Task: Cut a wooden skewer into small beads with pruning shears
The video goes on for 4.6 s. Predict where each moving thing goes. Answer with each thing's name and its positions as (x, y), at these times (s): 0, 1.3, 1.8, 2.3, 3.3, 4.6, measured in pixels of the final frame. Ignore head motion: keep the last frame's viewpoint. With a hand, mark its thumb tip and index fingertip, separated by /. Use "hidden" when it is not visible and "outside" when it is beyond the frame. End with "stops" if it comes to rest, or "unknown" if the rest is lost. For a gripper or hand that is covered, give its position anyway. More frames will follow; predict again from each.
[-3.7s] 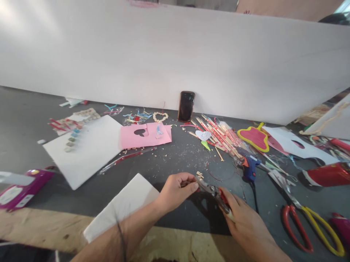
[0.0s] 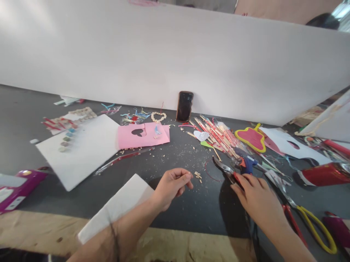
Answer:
right hand: (234, 183)/(234, 173) (213, 169)/(207, 168) (234, 188)/(236, 186) (209, 174)/(203, 174) (195, 176)/(194, 177) (196, 176)/(193, 177)

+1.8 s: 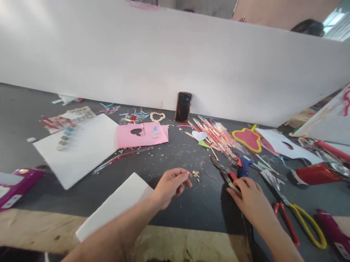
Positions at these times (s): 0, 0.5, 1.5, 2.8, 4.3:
right hand: (231, 187)/(233, 185) (206, 173)/(201, 173) (193, 174)/(192, 175) (194, 175)/(191, 175) (192, 173)/(193, 179)

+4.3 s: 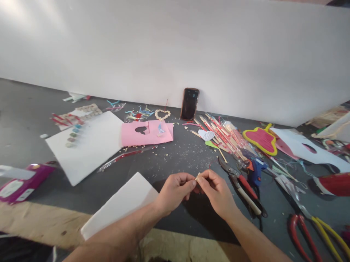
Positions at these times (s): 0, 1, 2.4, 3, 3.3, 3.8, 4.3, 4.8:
pruning shears with red and cream handles: (239, 183) (239, 183) (227, 200) (221, 197) (221, 197) (221, 201) (222, 200) (221, 205)
short wooden skewer piece: (197, 177) (195, 175) (192, 172) (192, 176) (193, 178) (195, 181) (196, 182) (195, 184)
left hand: (198, 180)/(198, 187) (196, 176)/(196, 183) (193, 173)/(194, 180) (195, 176)/(196, 184) (196, 178)/(196, 188) (197, 183)/(198, 193) (199, 186)/(199, 190) (199, 186)/(197, 193)
right hand: (198, 177)/(198, 184) (211, 176)/(204, 175) (231, 213)/(218, 188) (237, 216)/(216, 194) (241, 216)/(219, 195) (226, 208)/(219, 191) (237, 214)/(223, 191) (237, 220)/(222, 190)

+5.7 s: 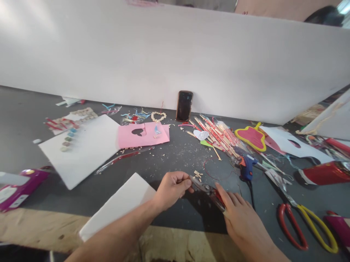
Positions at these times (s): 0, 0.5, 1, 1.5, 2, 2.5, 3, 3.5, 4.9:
pruning shears with red and cream handles: (215, 197) (215, 199) (215, 200) (215, 199) (213, 203) (232, 173) stops
short wooden skewer piece: (190, 178) (191, 179) (192, 180) (191, 179) (191, 182) (192, 177) (190, 175) (185, 167) (184, 168)
left hand: (193, 179)/(193, 187) (194, 178)/(192, 187) (195, 181)/(194, 188) (194, 179)/(193, 188) (196, 182)/(193, 191) (193, 176)/(192, 181) (192, 173)/(191, 180) (186, 163)/(187, 171) (186, 167)/(186, 171)
right hand: (231, 211)/(215, 186) (221, 207)/(213, 187) (226, 209)/(214, 191) (229, 212)/(215, 187) (221, 212)/(212, 197) (231, 180)/(235, 169) (209, 127)/(205, 126) (189, 115)/(190, 112) (210, 175)/(200, 173)

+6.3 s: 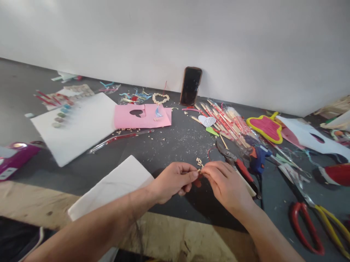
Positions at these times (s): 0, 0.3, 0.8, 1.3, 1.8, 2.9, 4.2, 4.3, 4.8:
short wooden skewer piece: (199, 171) (201, 172) (201, 174) (201, 173) (200, 176) (201, 176) (199, 169) (199, 169) (196, 162)
left hand: (202, 171)/(200, 180) (204, 172)/(201, 181) (203, 175)/(203, 183) (203, 175)/(203, 184) (201, 178)/(201, 187) (201, 178)/(202, 190) (199, 172)/(200, 180) (199, 171)/(200, 178) (196, 164)/(198, 170)
right hand: (208, 173)/(200, 173) (208, 172)/(203, 173) (207, 175)/(201, 177) (206, 173)/(200, 175) (205, 174)/(201, 179) (204, 172)/(203, 181) (213, 165)/(208, 164) (220, 163)/(214, 160) (240, 180)/(240, 177)

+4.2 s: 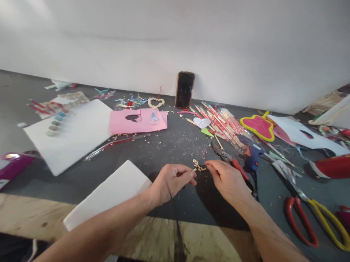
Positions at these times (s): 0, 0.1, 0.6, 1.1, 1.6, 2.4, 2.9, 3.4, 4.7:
pruning shears with red and cream handles: (232, 162) (232, 162) (234, 169) (264, 155) (218, 172) (212, 174) stops
short wooden skewer piece: (195, 170) (195, 170) (191, 163) (189, 161) (184, 154) (187, 161) stops
left hand: (194, 173)/(196, 181) (194, 172)/(196, 179) (191, 165)/(194, 171) (191, 162)/(195, 168) (183, 154)/(188, 160) (186, 163)/(190, 173) stops
right hand: (208, 166)/(204, 165) (215, 163)/(209, 161) (235, 178)/(236, 175) (250, 168)/(255, 169) (229, 183)/(215, 168) (228, 188)/(212, 175) (222, 184)/(214, 170) (218, 185)/(210, 170) (217, 181)/(211, 166)

